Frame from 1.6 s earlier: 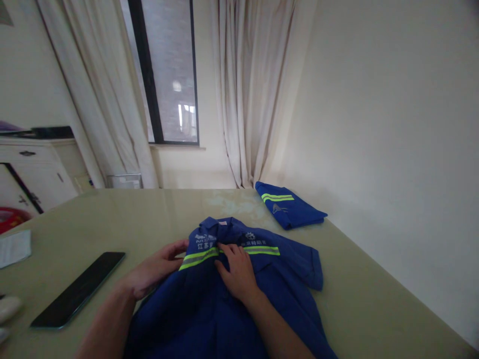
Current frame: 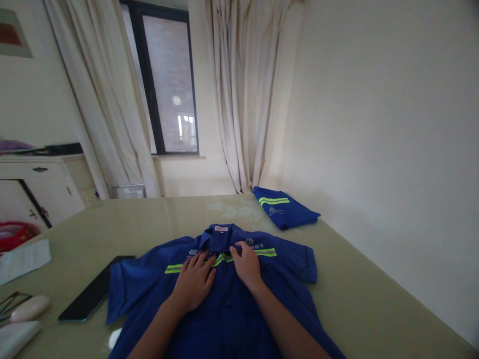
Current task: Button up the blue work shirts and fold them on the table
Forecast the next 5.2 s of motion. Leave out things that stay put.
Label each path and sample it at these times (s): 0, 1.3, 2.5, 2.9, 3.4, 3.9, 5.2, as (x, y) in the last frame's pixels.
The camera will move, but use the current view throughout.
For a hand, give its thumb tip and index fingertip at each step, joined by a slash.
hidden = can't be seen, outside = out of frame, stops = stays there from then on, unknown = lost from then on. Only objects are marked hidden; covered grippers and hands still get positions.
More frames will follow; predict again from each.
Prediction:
blue work shirt with reflective stripes: (219, 304) (229, 300) (228, 294) (229, 297) (229, 294) (229, 295) (236, 277)
left hand: (213, 267)/(217, 255) (216, 247)/(213, 235) (202, 224)/(202, 223) (227, 259)/(223, 246) (235, 237)/(235, 243) (236, 234)/(236, 236) (209, 250)/(206, 241)
right hand: (234, 246)/(233, 242) (244, 237)/(243, 237) (241, 220)/(241, 224) (244, 241)/(242, 234) (247, 240)/(242, 235) (243, 246)/(237, 240) (289, 243)/(298, 238)

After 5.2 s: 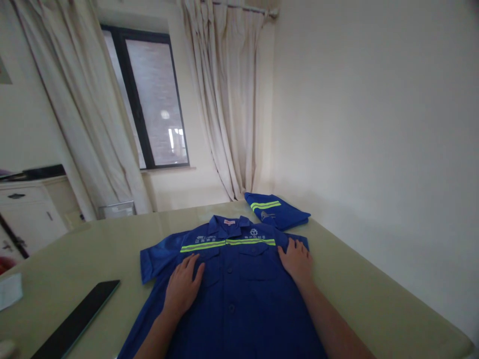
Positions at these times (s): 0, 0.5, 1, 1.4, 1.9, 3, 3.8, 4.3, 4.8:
left hand: (200, 264)/(197, 254) (160, 264)/(156, 254) unknown
right hand: (282, 246)/(291, 240) (289, 240)/(298, 241) (294, 247)/(302, 237) (293, 240)/(300, 232) (276, 236)/(274, 221) (276, 247)/(271, 243) (299, 233)/(288, 236) (295, 234)/(303, 227) (264, 246)/(264, 234)

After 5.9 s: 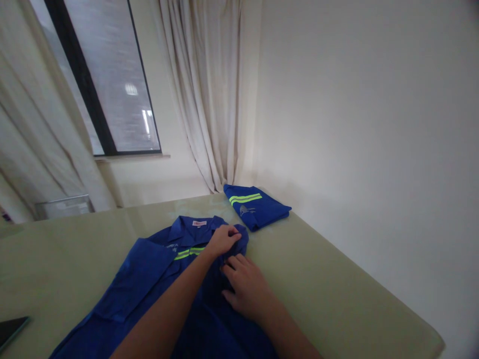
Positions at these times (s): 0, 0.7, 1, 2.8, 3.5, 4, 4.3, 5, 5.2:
blue work shirt with reflective stripes: (191, 299) (192, 297) (186, 300) (188, 341) (184, 299) (183, 337) (178, 342) (189, 348) (204, 348)
left hand: (239, 234)/(238, 236) (224, 231)/(223, 235) (191, 229)/(192, 228) (47, 351)/(65, 357) outside unknown
right hand: (224, 291)/(221, 273) (230, 276)/(223, 267) (212, 290)/(216, 265) (276, 232)/(274, 235) (280, 284)/(275, 268) (303, 325)/(283, 282) (305, 305)/(295, 275) (309, 299)/(305, 297) (317, 318)/(312, 310)

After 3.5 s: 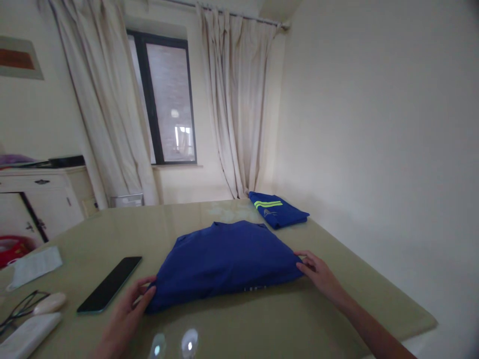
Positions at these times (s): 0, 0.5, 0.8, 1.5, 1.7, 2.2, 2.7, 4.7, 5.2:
blue work shirt with reflective stripes: (228, 261) (229, 283) (230, 279) (234, 287) (239, 301) (234, 299) (237, 299) (231, 273) (245, 287)
right hand: (297, 264)/(293, 256) (313, 285)/(299, 262) (314, 271)/(309, 257) (319, 275)/(317, 278) (326, 293)/(323, 289) (276, 246)/(279, 241) (282, 251)/(284, 251) (262, 196)/(256, 201) unknown

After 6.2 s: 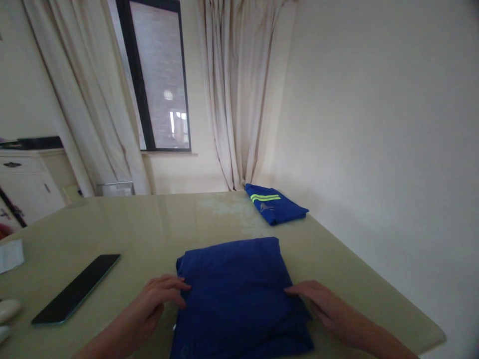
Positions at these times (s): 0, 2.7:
left hand: (168, 293)/(182, 299) (185, 244)/(192, 256)

